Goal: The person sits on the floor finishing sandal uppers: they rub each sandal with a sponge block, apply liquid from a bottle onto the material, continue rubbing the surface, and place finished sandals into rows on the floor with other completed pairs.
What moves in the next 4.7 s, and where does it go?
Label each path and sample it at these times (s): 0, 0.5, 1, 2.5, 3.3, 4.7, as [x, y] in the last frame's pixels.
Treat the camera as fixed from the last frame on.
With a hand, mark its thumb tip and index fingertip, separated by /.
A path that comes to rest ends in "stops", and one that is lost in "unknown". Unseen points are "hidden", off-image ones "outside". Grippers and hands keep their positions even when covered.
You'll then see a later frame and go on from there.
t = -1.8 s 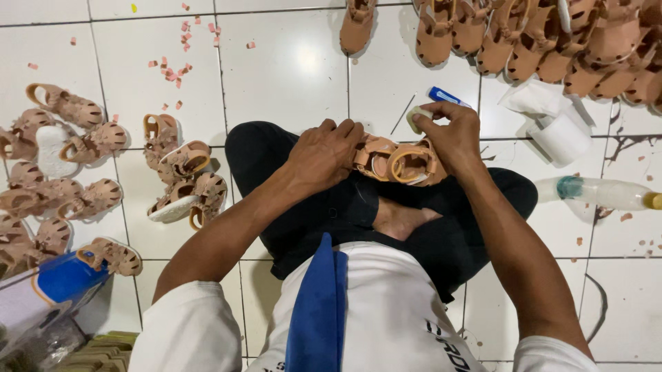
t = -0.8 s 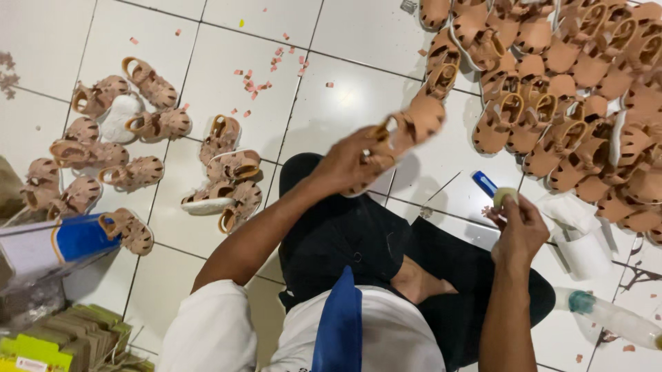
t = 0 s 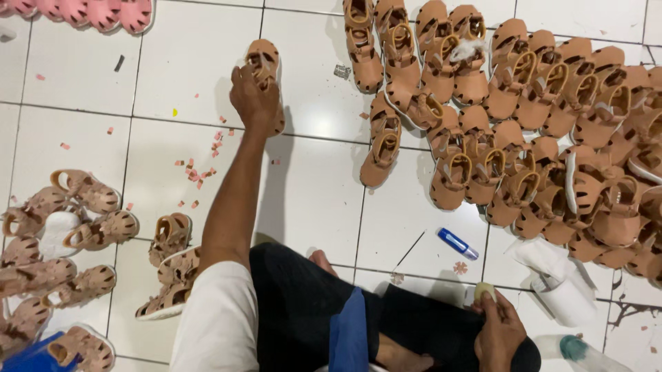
yellow sponge block: [484, 293] [485, 298] [483, 288] [424, 322] [460, 357] outside
tan sandal: [358, 19] [357, 7] [345, 98] outside [381, 359] [376, 356]
tan sandal: [365, 62] [364, 66] [336, 158] [410, 257] stops
left hand: [280, 71]/[256, 46] [382, 45]/[367, 4] [349, 147]/[339, 124] outside/[412, 361] [390, 365]/[393, 329] [387, 367]/[390, 330]
right hand: [485, 283]/[492, 278] [488, 290]/[491, 287] [486, 282]/[490, 276] [428, 330]/[435, 314] [460, 363]/[470, 355] outside

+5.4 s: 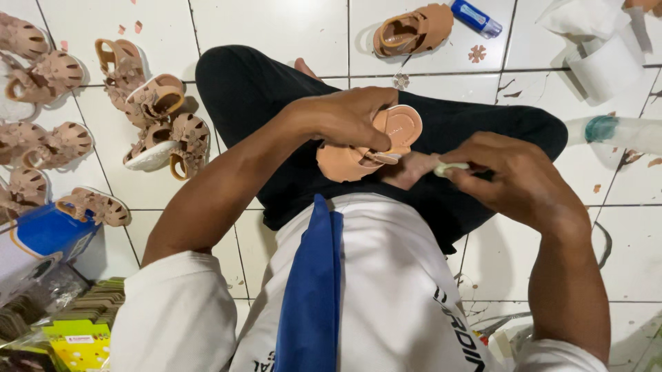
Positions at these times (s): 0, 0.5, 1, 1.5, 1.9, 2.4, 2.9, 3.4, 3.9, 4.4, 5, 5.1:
yellow sponge block: [448, 168] [461, 154] [489, 143] [533, 58] [514, 64] [425, 100] [446, 132] [434, 140] [416, 160] [418, 160] [474, 169] [486, 154]
tan sandal: [369, 143] [360, 112] [323, 17] stops
tan sandal: [413, 31] [413, 31] [421, 26] [460, 69] [445, 139] [399, 173] [381, 161] [378, 173] [378, 177] [379, 176] [365, 160] [364, 150]
left hand: [383, 149]/[385, 123] [373, 99]/[371, 85] [423, 40]/outside [446, 79]/[447, 83] [417, 182]/[406, 166] [403, 182]/[394, 152] [386, 162]/[393, 148] [388, 179]/[406, 168] [389, 177]/[404, 166] [388, 178]/[404, 165] [366, 114]/[388, 135] [358, 107]/[382, 126]
right hand: [453, 176]/[450, 159] [462, 160]/[463, 144] [482, 153]/[488, 138] [529, 62]/[537, 52] [503, 68]/[508, 59] [423, 101]/[430, 91] [446, 140]/[449, 123] [433, 147]/[435, 129] [418, 171]/[419, 164] [426, 173]/[421, 164] [471, 176]/[477, 162] [484, 162]/[491, 147]

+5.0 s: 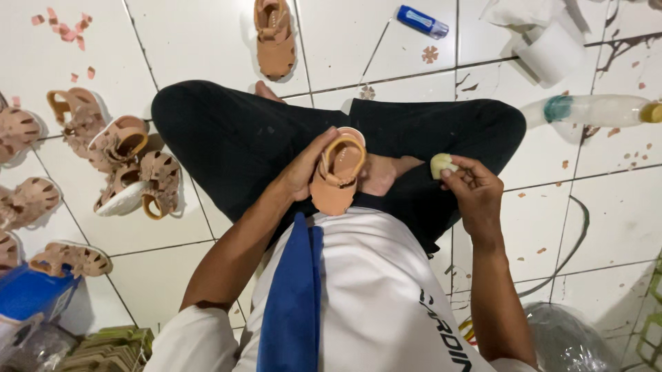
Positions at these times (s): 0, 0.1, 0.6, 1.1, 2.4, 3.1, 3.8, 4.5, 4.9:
yellow sponge block: [443, 165] [452, 150] [437, 125] [470, 142] stops
tan sandal: [274, 37] [274, 37] [274, 37] [274, 37] [316, 34] [306, 40] stops
tan sandal: [337, 172] [335, 163] [324, 149] [328, 138] [389, 130] [346, 178] [362, 143] [384, 135] [398, 144]
left hand: [332, 127]/[357, 144] [323, 121]/[349, 136] [302, 108]/[332, 119] [294, 101]/[332, 112] [329, 57]/[318, 40] [351, 144]/[355, 131] [355, 108]/[353, 119] [384, 117]/[379, 120] [379, 131]/[379, 130]
right hand: [443, 171]/[447, 157] [453, 156]/[456, 141] [455, 127]/[461, 119] [481, 171]/[483, 161] [392, 142]/[387, 126] [354, 182]/[358, 157] [384, 158]/[401, 139] [389, 134]/[398, 125] [408, 150]/[422, 129]

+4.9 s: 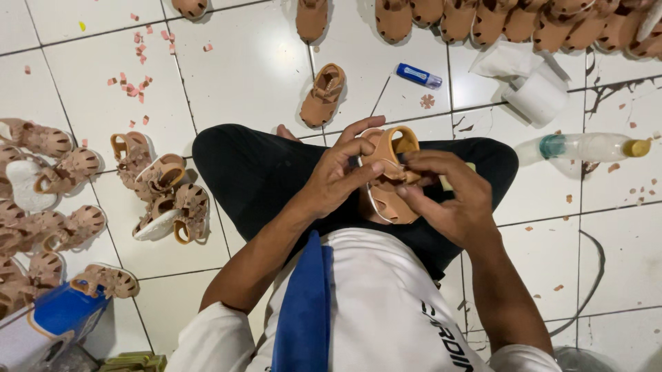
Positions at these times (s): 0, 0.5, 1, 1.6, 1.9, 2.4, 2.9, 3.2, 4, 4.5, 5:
tan sandal: [323, 95] [323, 95] [322, 90] [368, 110] [373, 126] [391, 133] [394, 124] [398, 125] [344, 138] [320, 179] [321, 197]
tan sandal: [391, 176] [385, 187] [392, 180] [403, 206] [403, 206] [403, 206] [403, 206] [403, 206] [398, 199] [405, 163] [378, 183]
left hand: [380, 167]/[381, 166] [378, 185]/[381, 185] [340, 104]/[337, 83] [363, 94]/[363, 101] [369, 117]/[367, 124] [382, 104]/[384, 110] [391, 126]/[391, 126] [397, 144]/[389, 140] [308, 106]/[354, 111] [325, 129]/[361, 122] [353, 151]/[363, 157]
right hand: [406, 183]/[416, 165] [403, 199]/[408, 189] [384, 206]/[405, 166] [387, 169]/[396, 144] [369, 140]/[375, 131] [389, 167]/[394, 157] [408, 143]/[409, 136] [405, 141]/[411, 137] [385, 202]/[416, 163] [413, 188]/[410, 131] [369, 214]/[355, 174]

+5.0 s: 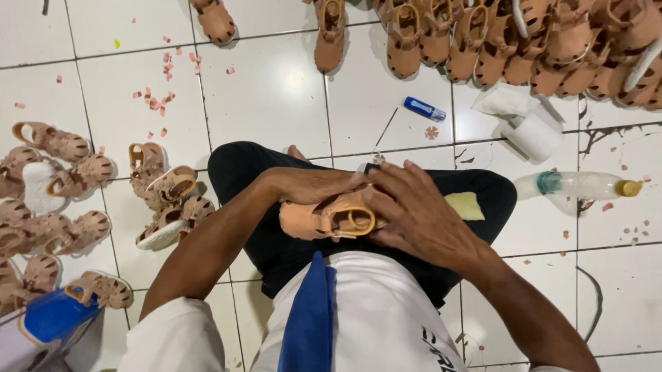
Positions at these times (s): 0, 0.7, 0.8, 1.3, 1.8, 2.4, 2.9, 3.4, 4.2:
nested pair of tan sandals: [214, 20] [214, 20] [214, 20] outside outside [415, 180] [537, 253] [616, 300] [612, 314]
tan sandal: [328, 217] [322, 165] [344, 154] [380, 152] [415, 159] [608, 326] [653, 350] stops
tan sandal: [385, 207] [364, 198] [376, 200] [396, 200] [422, 213] [559, 332] [606, 343] stops
left hand: [363, 175]/[370, 182] [316, 118]/[328, 126] [298, 111]/[304, 116] [229, 9]/outside [246, 26]/[235, 21] [360, 185]/[374, 164] [486, 255]/[476, 241] [589, 303]/[595, 291] [572, 341]/[609, 326]
right hand: [374, 236]/[364, 197] [364, 221]/[373, 191] [365, 205]/[381, 177] [378, 192]/[399, 173] [413, 202]/[439, 190] [591, 318]/[609, 341] [657, 367]/outside [514, 313]/[535, 323] [504, 311]/[524, 320]

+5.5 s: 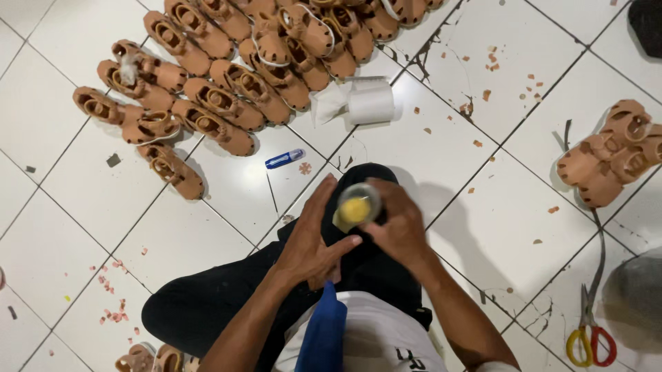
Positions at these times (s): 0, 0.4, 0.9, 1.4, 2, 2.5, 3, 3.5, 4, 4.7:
tan sandal: [160, 158] [160, 158] [160, 158] [160, 158] [192, 170] [260, 165] [255, 192] [203, 238] [244, 225] [270, 258]
tan sandal: [183, 179] [183, 179] [183, 179] [183, 179] [219, 203] [281, 220] [298, 237] [298, 252] [241, 188] [241, 188]
plastic bottle with yellow cap: [357, 208] [152, 242] [143, 266] [128, 273] stops
left hand: [352, 239]/[330, 185] [177, 232]/[150, 226] [162, 253]/[119, 252] [194, 200]/[170, 190] [210, 183]/[202, 170] [275, 225]/[267, 214] [190, 219]/[191, 211] [163, 243]/[186, 219] [206, 236]/[231, 220] [264, 256]/[271, 254]
right hand: [356, 218]/[374, 182] [343, 206]/[347, 177] [352, 188]/[357, 160] [352, 179]/[356, 150] [312, 193]/[312, 169] [286, 175]/[276, 170] [284, 187]/[263, 200] [287, 211]/[277, 232] [262, 232]/[255, 196] [343, 193]/[348, 179]

